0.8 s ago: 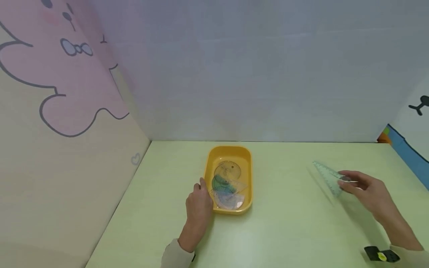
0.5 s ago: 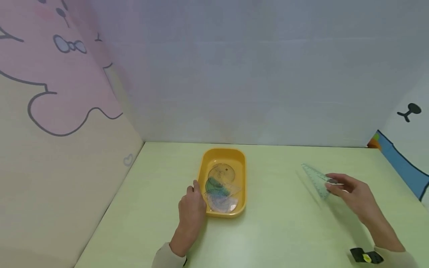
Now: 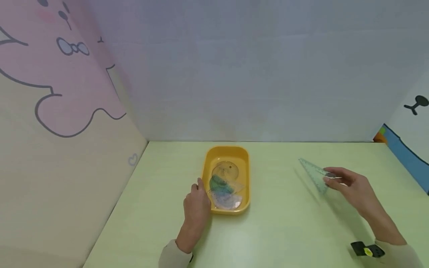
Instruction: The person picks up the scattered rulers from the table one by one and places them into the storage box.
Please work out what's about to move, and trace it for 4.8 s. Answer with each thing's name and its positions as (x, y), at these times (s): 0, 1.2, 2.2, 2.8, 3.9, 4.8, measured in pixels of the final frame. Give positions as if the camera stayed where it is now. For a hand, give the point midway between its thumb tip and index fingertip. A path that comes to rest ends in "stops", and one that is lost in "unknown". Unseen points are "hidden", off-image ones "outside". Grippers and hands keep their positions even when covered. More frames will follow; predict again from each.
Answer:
clear green triangle ruler: (317, 175) (296, 172) (273, 172) (253, 171) (229, 174) (225, 180)
right hand: (325, 174) (303, 172) (279, 171) (258, 170) (231, 175) (230, 179)

